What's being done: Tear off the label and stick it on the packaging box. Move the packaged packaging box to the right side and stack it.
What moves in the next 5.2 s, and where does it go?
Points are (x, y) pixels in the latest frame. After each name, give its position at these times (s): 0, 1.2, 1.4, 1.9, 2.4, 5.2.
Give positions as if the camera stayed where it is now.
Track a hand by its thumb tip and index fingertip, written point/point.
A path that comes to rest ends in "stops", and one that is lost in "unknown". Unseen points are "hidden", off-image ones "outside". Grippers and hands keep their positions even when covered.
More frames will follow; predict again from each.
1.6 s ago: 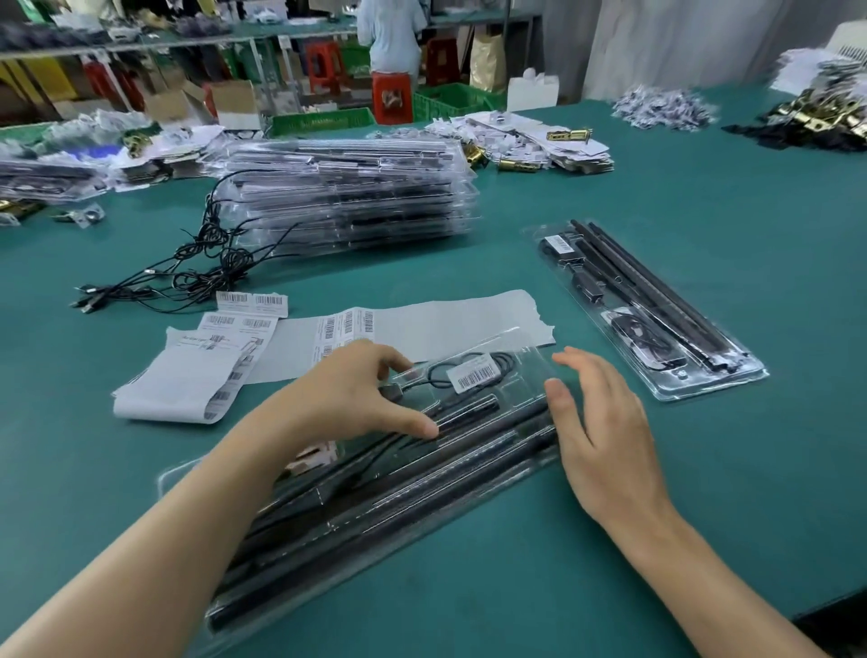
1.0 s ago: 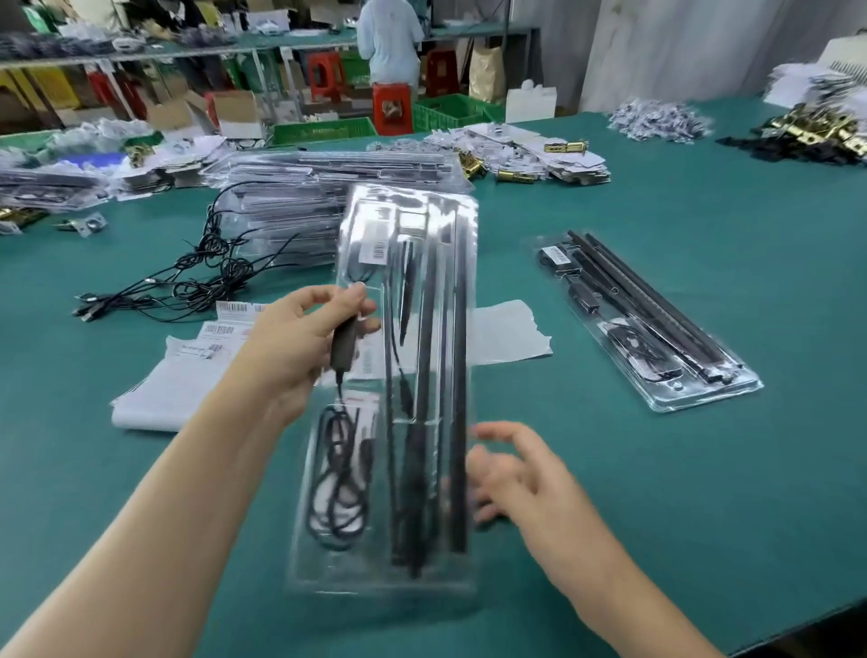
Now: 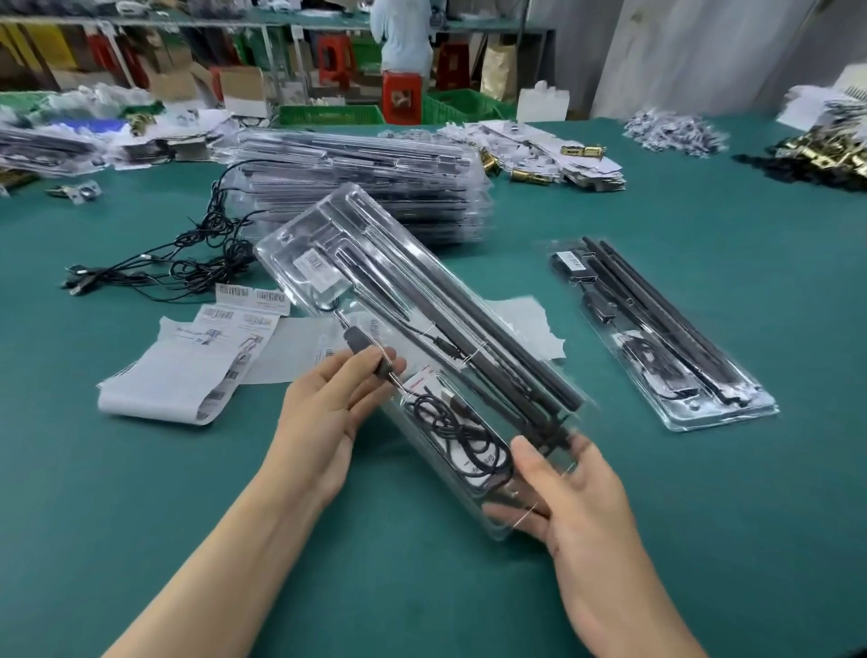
clear blister pack with barcode label: (427, 353) (657, 319) stops
left hand: (374, 350)/(386, 352) (439, 392)/(455, 383) (439, 392)/(456, 383) (441, 396)/(454, 389) (360, 297)/(370, 295) unknown
right hand: (508, 456)/(518, 426) (706, 375)/(718, 377) (715, 379)/(712, 395) (597, 358)/(607, 363) (425, 324)/(419, 337) unknown

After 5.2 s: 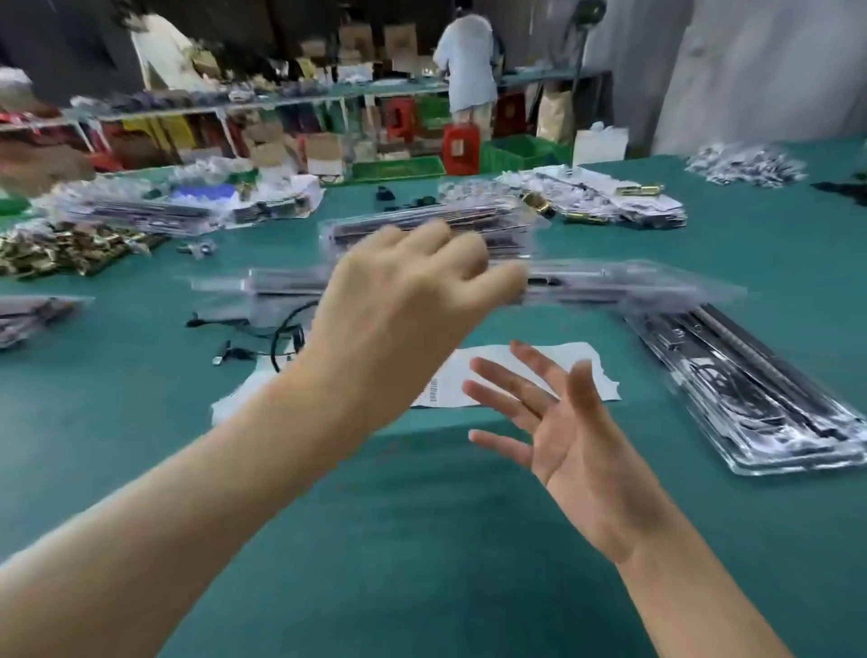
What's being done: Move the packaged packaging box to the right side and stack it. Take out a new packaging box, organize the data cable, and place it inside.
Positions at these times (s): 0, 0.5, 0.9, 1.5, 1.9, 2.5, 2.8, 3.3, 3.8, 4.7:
clear blister pack with black rods: hidden (533, 421) (512, 412) (495, 419) (501, 434) (506, 434) stops
black coiled USB cable: hidden hidden (328, 488) (317, 502) (316, 522) (336, 520) (331, 564) (371, 509) (400, 447) (421, 403)

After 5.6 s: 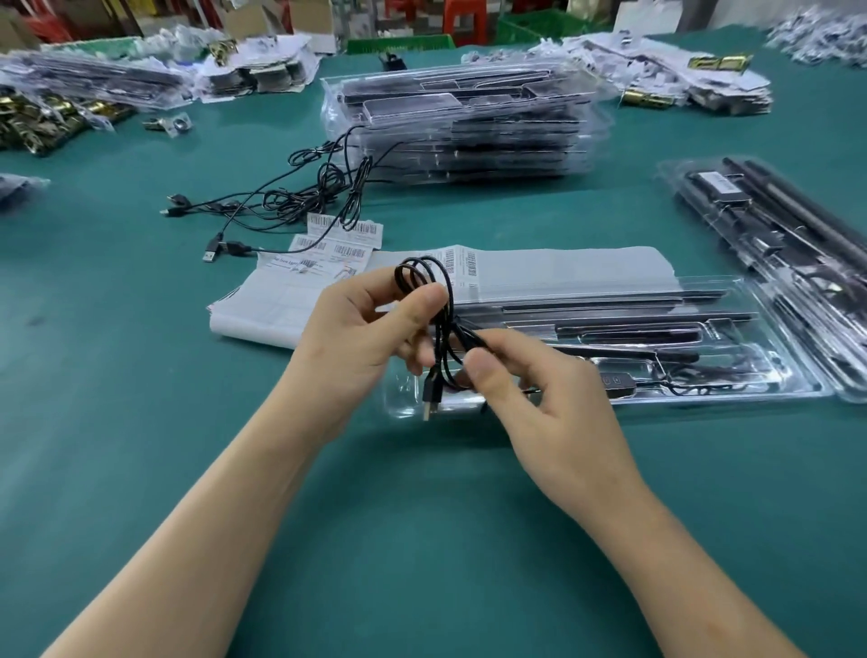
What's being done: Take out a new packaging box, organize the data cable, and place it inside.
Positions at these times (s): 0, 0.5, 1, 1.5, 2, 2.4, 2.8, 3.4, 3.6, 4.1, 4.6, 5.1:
clear blister pack with black rods: (603, 343) (603, 343) (603, 343) (603, 343) (603, 343) (603, 343) (603, 343) (603, 343) (603, 343) (603, 343) (566, 351) (562, 353)
black coiled USB cable: (442, 319) (459, 319) (462, 330) (457, 335) (452, 348) (448, 337) (466, 447) (461, 495) (477, 479) (473, 478) (471, 475) (469, 442)
left hand: (444, 288)/(450, 304) (453, 292)/(443, 312) (461, 296)/(446, 320) (467, 333)/(471, 322) (458, 360)/(465, 348) (459, 347)/(462, 331) (459, 423)/(484, 408) (460, 465)/(491, 458) (455, 443)/(473, 376) (449, 392)/(437, 394) (448, 385)/(437, 386) (448, 387)/(436, 386)
right hand: (467, 353)/(451, 360) (455, 375)/(475, 291) (477, 368)/(470, 360) (466, 369)/(470, 371) (459, 381)/(474, 380) (509, 388)/(474, 430) (493, 385)/(480, 446) (469, 442)/(456, 477) (485, 439)/(471, 469) (481, 433)/(471, 466) (476, 427)/(481, 465) (489, 400)/(485, 440)

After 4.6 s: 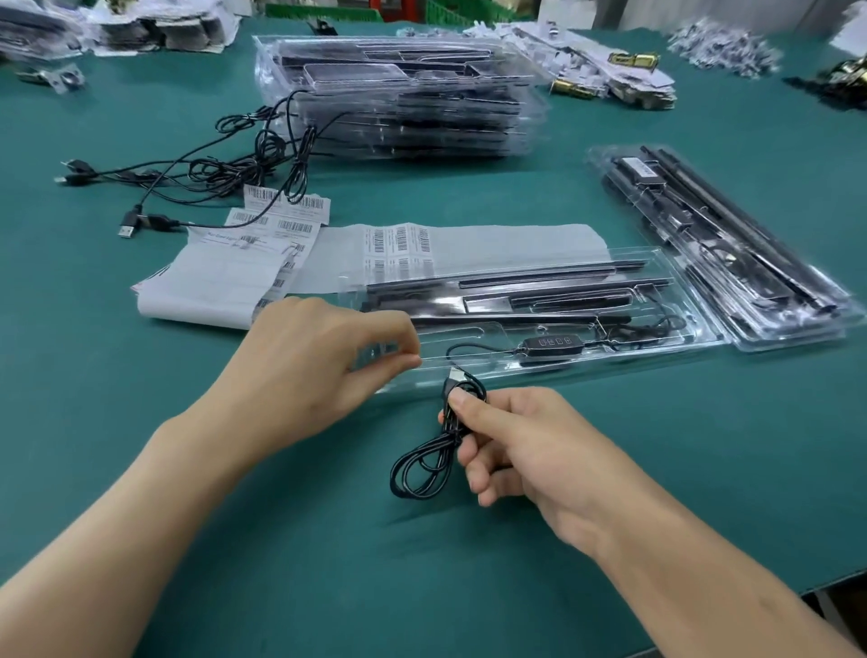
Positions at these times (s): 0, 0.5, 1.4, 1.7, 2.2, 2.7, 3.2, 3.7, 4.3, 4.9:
black coiled USB cable: (440, 441) (435, 411) (434, 394) (434, 398) (429, 393) (429, 399) (445, 384) (444, 381) (437, 378) (440, 373)
left hand: (417, 353)/(404, 356) (418, 355)/(403, 357) (417, 351)/(409, 355) (413, 349)/(403, 352) (415, 348)/(412, 348) (413, 344)/(409, 346) (419, 352)/(409, 353) (431, 374)/(403, 371) (422, 388)/(407, 357) (412, 382)/(403, 368)
right hand: (445, 393)/(451, 429) (455, 367)/(452, 405) (466, 372)/(487, 384) (464, 376)/(485, 388) (464, 362)/(487, 383) (464, 375)/(489, 387) (482, 379)/(489, 371) (443, 385)/(490, 376) (442, 370)/(471, 381) (479, 407)/(479, 379)

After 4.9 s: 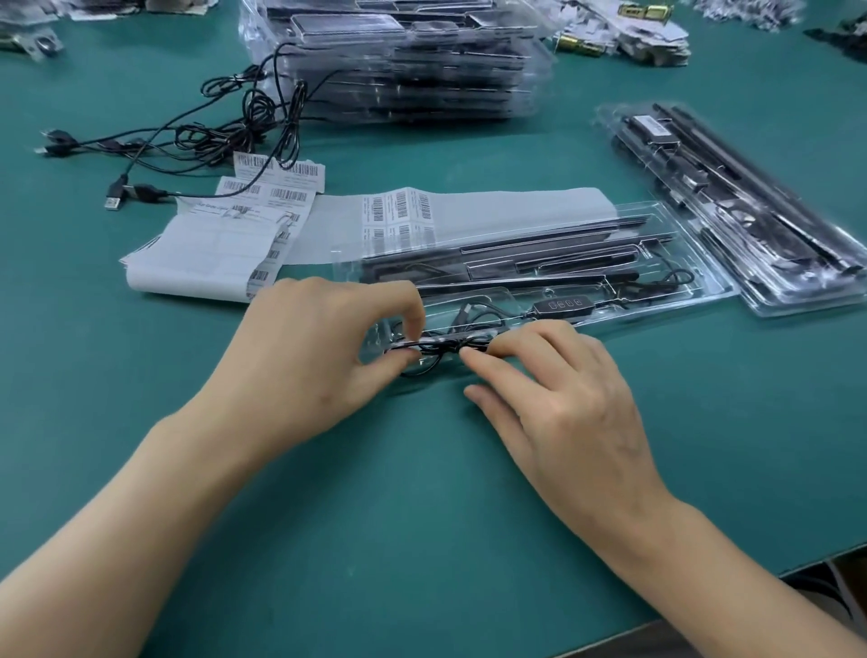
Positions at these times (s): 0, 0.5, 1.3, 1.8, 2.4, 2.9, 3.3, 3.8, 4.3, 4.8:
clear blister pack with black rods: (528, 278) (527, 270) (532, 271) (532, 270) (534, 272) (532, 273) (519, 261) (509, 263) stops
black coiled USB cable: (444, 342) (446, 331) (442, 326) (444, 324) (440, 328) (441, 329) (445, 323) (437, 325) (442, 317) (442, 318)
left hand: (415, 352)/(406, 337) (416, 366)/(401, 344) (403, 357)/(392, 341) (404, 348)/(403, 338) (402, 344)/(404, 341) (400, 339)/(400, 334) (403, 335)/(402, 320) (401, 336)/(398, 323) (406, 366)/(411, 355) (414, 366)/(406, 361)
right hand: (486, 377)/(485, 348) (471, 392)/(477, 341) (469, 398)/(472, 333) (505, 376)/(502, 342) (497, 384)/(481, 320) (501, 401)/(511, 331) (493, 378)/(513, 268) (491, 377)/(501, 279) (502, 342)/(514, 285) (527, 333)/(530, 299)

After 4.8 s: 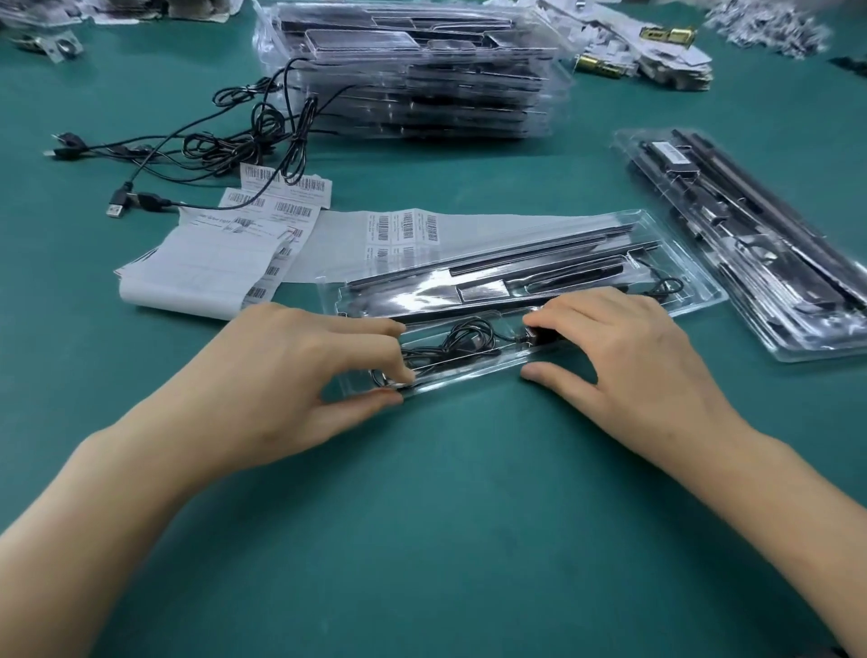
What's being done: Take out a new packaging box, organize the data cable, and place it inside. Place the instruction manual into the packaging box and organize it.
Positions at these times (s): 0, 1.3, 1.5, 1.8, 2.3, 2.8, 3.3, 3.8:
clear blister pack with black rods: (518, 294) (534, 330) (530, 329) (526, 332) (532, 327) (540, 325) (547, 325) (549, 324)
small white instruction leaflet: (224, 233) (224, 233) (224, 233) (224, 233) (234, 224) (256, 220) (265, 178) (240, 97)
left hand: (408, 402)/(400, 396) (382, 414)/(394, 387) (382, 412)/(397, 385) (384, 300)/(381, 303) (253, 210)/(262, 214) (289, 231)/(266, 211) (295, 183)/(284, 168) (175, 5)/(164, 17)
right hand: (530, 368)/(535, 331) (541, 353)/(534, 282) (536, 353)/(532, 278) (534, 352)/(531, 275) (538, 344)/(533, 291) (548, 319)/(555, 331) (534, 334)/(546, 348) (549, 325)/(586, 363)

